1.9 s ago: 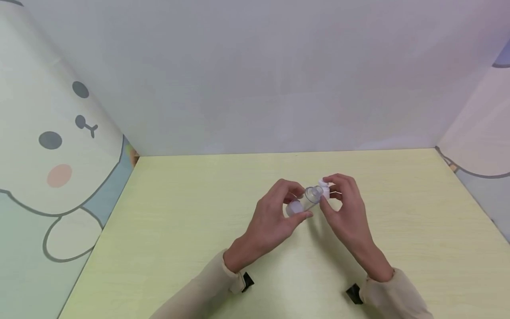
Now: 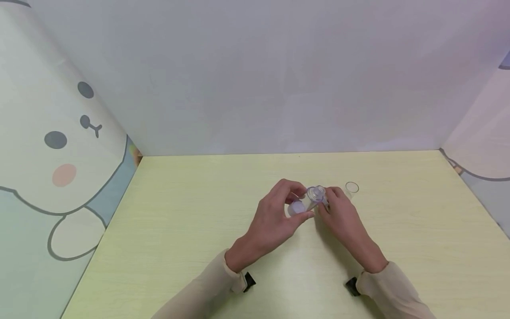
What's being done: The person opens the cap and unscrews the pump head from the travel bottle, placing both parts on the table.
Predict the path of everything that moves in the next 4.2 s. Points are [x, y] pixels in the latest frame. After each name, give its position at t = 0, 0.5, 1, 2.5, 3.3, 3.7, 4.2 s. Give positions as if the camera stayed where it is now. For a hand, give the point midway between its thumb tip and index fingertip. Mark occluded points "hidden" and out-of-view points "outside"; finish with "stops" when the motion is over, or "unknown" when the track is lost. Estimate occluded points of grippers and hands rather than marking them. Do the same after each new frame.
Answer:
clear travel bottle: [306, 200] [304, 201] [302, 198] [290, 194] [286, 198] stops
left hand: [310, 206] [309, 204] [306, 202] [293, 198] [289, 200] [289, 201] [286, 203]
right hand: [324, 200] [324, 198] [326, 201] [323, 218] [324, 220] [324, 222] [328, 224]

